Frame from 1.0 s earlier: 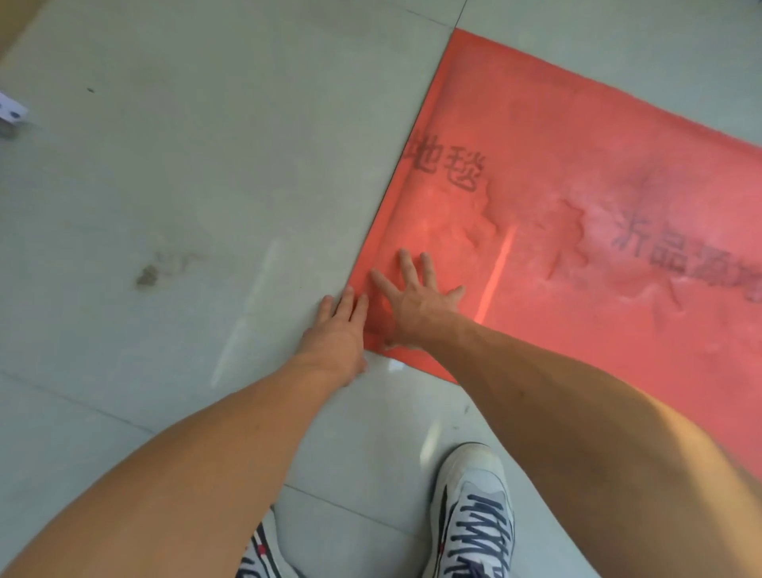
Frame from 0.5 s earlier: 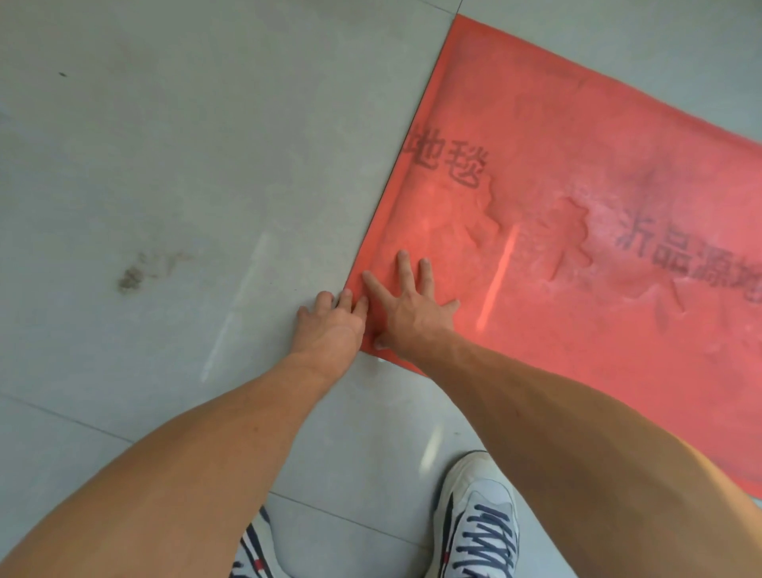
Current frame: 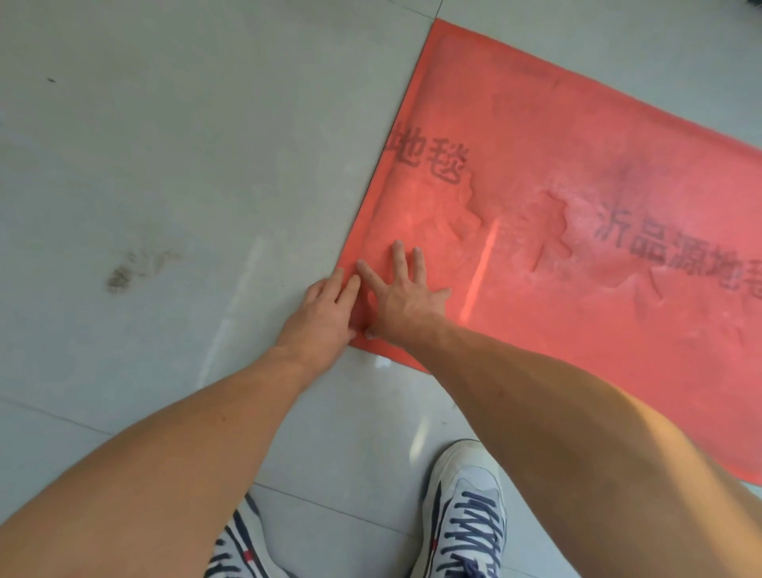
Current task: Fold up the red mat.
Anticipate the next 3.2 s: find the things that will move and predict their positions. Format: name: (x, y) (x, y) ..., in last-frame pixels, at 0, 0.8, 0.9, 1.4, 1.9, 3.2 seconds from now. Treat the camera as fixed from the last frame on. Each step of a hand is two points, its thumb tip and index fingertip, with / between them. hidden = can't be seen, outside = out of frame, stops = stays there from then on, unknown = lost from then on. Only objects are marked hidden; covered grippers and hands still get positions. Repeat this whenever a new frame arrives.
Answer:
red mat: (567, 250) (566, 246) (565, 245) (560, 234) (559, 229) (591, 232)
left hand: (355, 329)/(354, 271) (371, 314)/(357, 264) (372, 314)/(362, 247) (375, 316)/(374, 260) (388, 311)/(368, 230) (379, 302)/(360, 232)
right hand: (364, 334)/(361, 257) (370, 337)/(366, 254) (375, 327)/(370, 242) (386, 282)/(358, 211) (390, 284)/(366, 204) (410, 274)/(401, 219)

